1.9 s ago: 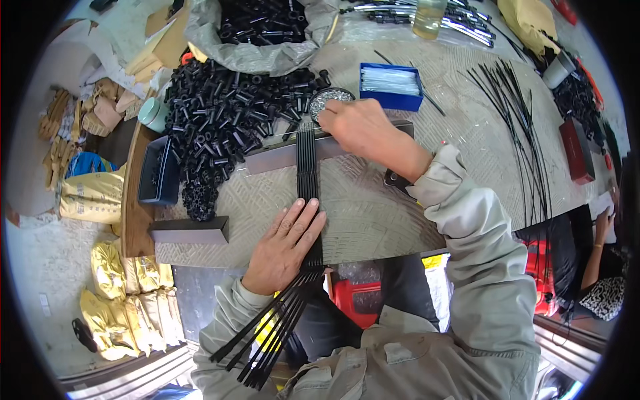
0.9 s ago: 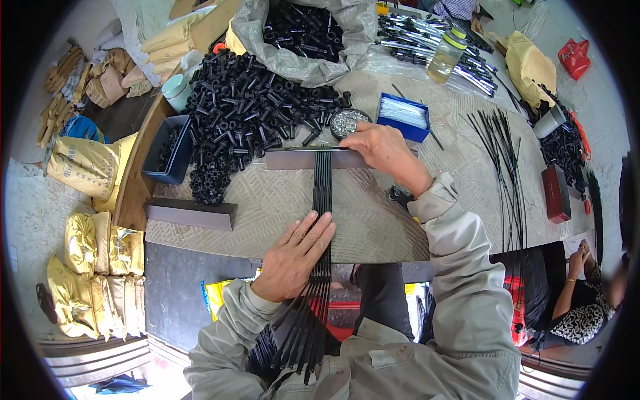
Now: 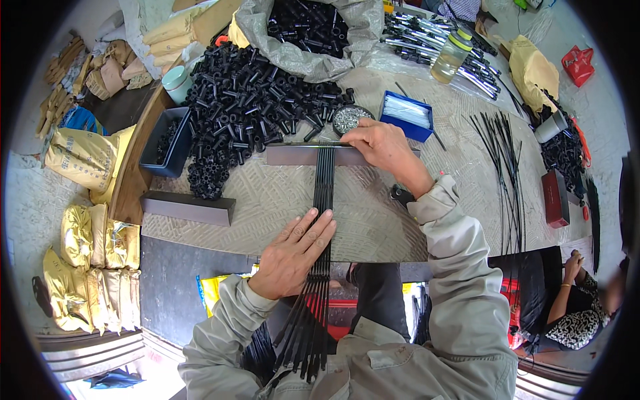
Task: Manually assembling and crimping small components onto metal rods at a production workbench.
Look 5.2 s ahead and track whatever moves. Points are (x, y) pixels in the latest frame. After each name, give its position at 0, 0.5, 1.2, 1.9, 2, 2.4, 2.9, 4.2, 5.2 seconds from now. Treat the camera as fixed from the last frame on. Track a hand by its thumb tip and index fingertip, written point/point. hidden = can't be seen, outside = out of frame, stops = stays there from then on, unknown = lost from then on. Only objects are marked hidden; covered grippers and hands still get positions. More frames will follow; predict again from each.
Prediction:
bundle of black umbrella ribs: hidden hidden (320, 254) (321, 242) (324, 231) (325, 219) (321, 225) (327, 294) (315, 288)
thin silver wire: hidden hidden hidden hidden hidden hidden (414, 113) (346, 288) (313, 304)
right hand: (355, 140)/(347, 138) (351, 141)/(346, 139) (348, 137)/(337, 127) (363, 125)/(359, 120) (393, 109)/(389, 105) (410, 106)/(409, 105) (426, 104)/(422, 100) (396, 284)/(373, 294) (355, 319)/(319, 314)

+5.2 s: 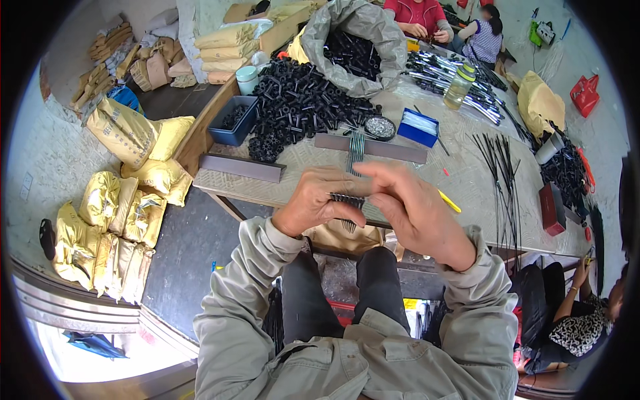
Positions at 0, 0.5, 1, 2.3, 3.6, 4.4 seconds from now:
bundle of black umbrella ribs: (350, 195) (356, 205) (387, 272) (343, 330) (349, 311) (367, 329)
thin silver wire: hidden hidden hidden hidden (344, 249) (371, 261)
thin silver wire: (350, 195) (369, 263) hidden (329, 281) (347, 255) (380, 268)
left hand: (362, 226)/(367, 189) (358, 235)/(370, 199) (332, 239)/(311, 214) (346, 287)/(358, 289) (353, 259)/(363, 270) (361, 272)/(369, 276)
right hand: (377, 206)/(359, 173) (394, 270)/(393, 258) (463, 345)/(464, 330) (371, 283)/(347, 282) (344, 110)/(350, 110) (380, 245)/(372, 240)

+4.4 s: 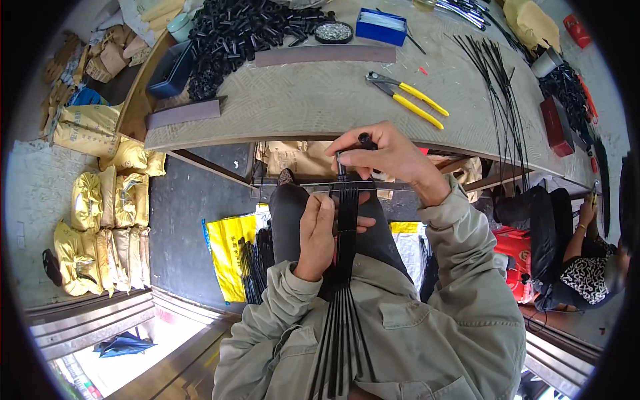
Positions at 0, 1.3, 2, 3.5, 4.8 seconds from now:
bundle of black umbrella ribs: (345, 270) (350, 273) (347, 275) (336, 274) (337, 280)
thin silver wire: (340, 183) (353, 207) (345, 200) (325, 201) (321, 208)
thin silver wire: (350, 190) (362, 212) (358, 205) (326, 206) (323, 211)
short black plastic hub: (341, 166) (337, 186) (335, 203) (305, 194) (295, 205)
long black plastic runner sleeve: (366, 141) (344, 155) (347, 168) (371, 208) (346, 227)
left hand: (327, 198)/(338, 201) (347, 223)/(334, 195) (344, 219)/(334, 204) (322, 222)/(305, 204) (295, 223)/(296, 205)
right hand: (342, 160)/(332, 155) (318, 174)/(340, 168) (323, 192)/(339, 182) (349, 204)/(344, 189) (313, 233)/(315, 222)

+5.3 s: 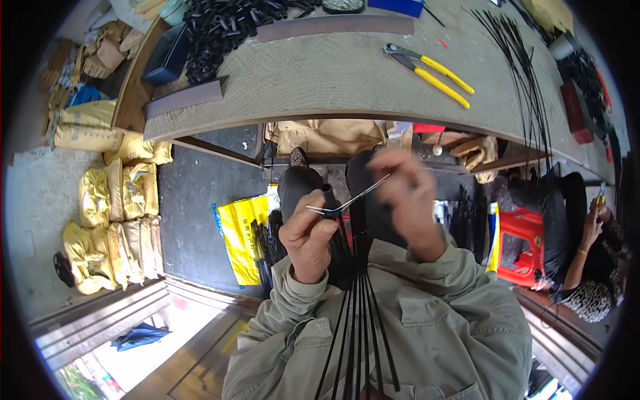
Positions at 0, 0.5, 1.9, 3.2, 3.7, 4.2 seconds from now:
bundle of black umbrella ribs: (358, 275) (351, 275) (344, 257) (357, 258) (369, 277) (353, 279)
long black plastic runner sleeve: (354, 197) (334, 167) (302, 176) (319, 178) stops
left hand: (323, 217)/(322, 192) (339, 213)/(338, 192) (295, 207)/(298, 187) (299, 207)/(302, 186) (331, 207)/(328, 192) (328, 214)/(325, 189)
right hand: (379, 175)/(376, 171) (326, 186)/(296, 147) (301, 186)/(285, 145) (313, 193)/(289, 152) (364, 211)/(404, 111) (338, 219)/(348, 165)

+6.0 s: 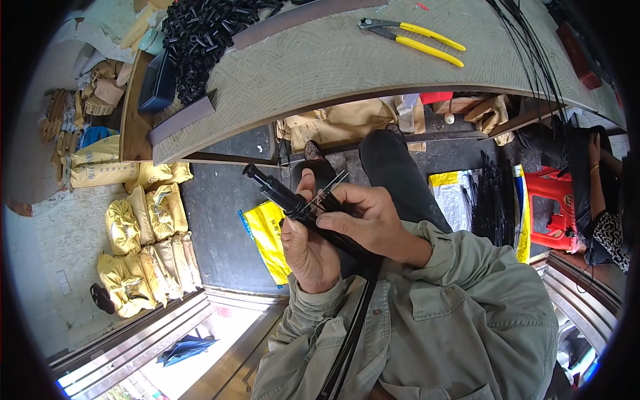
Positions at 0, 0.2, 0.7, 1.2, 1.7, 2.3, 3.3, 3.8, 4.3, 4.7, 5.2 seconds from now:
bundle of black umbrella ribs: (372, 270) (376, 265) (283, 253) (264, 246) (267, 254) (259, 247) (257, 248) (255, 246) (255, 258) (262, 260) (289, 222)
thin silver wire: (328, 187) (320, 186) (343, 212) (302, 222) (292, 214) (289, 217) (293, 226) (288, 227) (298, 240) (302, 235) (320, 199)
thin silver wire: (331, 190) (325, 188) (346, 209) (305, 223) (294, 215) (291, 219) (295, 227) (291, 229) (300, 241) (305, 237) (326, 227)
long black plastic runner sleeve: (274, 188) (274, 190) (289, 200) (262, 214) (256, 221) (247, 222) (249, 228) (252, 234) (257, 249) (269, 251) (304, 213)
left hand: (293, 226)/(302, 191) (293, 224)/(306, 185) (301, 245)/(279, 185) (282, 236)/(268, 212) (273, 242)/(264, 215) (266, 238)/(263, 213) (261, 243)/(275, 214) (263, 251)/(274, 218) (270, 264)/(287, 229) (288, 268)/(297, 231) (327, 204)/(315, 199)
right hand: (323, 226)/(318, 214) (325, 221)/(315, 212) (317, 226)/(321, 215) (302, 234)/(303, 220) (295, 236)/(298, 228) (297, 235)/(298, 222) (296, 237)/(300, 226) (299, 239)/(300, 226) (300, 248)/(306, 229) (312, 249)/(300, 215) (400, 69)/(399, 54)

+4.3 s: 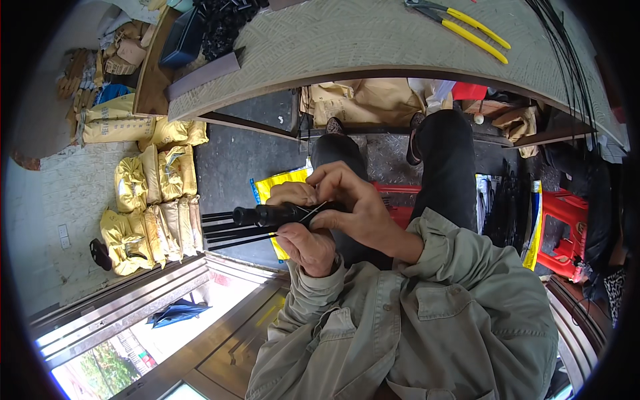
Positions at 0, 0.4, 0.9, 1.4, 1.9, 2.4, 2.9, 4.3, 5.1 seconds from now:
bundle of black umbrella ribs: (262, 225) (269, 229) (306, 190) (335, 198) (336, 201) (335, 200) (355, 236) (337, 240) (260, 258)
yellow-handled pliers: (461, 27) (461, 27) (461, 27) (467, 78) (446, 160) (431, 169) (449, 212) (419, 198) (374, 176)
thin silver wire: (312, 212) (319, 207) (344, 169) (368, 187) (366, 192) hidden hidden hidden (311, 231)
thin silver wire: (315, 213) (321, 210) (346, 202) (371, 194) hidden hidden hidden hidden hidden
long black plastic runner sleeve: (266, 215) (279, 220) (324, 182) (349, 194) (348, 199) (344, 197) (357, 227) (349, 221) (272, 240)
left hand: (278, 233)/(302, 199) (298, 240)/(314, 202) (351, 176)/(339, 169) (369, 190)/(358, 186) (359, 200)/(348, 187) (357, 202)/(341, 187) (376, 237)/(370, 197) (385, 244)/(374, 195) (326, 216)/(270, 163)
right hand: (312, 221)/(323, 201) (326, 224)/(318, 185) (445, 51)/(446, 36) (456, 97)/(457, 90) (447, 124)/(417, 126) (425, 147)/(419, 142) (485, 221)/(456, 195) (447, 205)/(429, 183) (395, 159)/(374, 143)

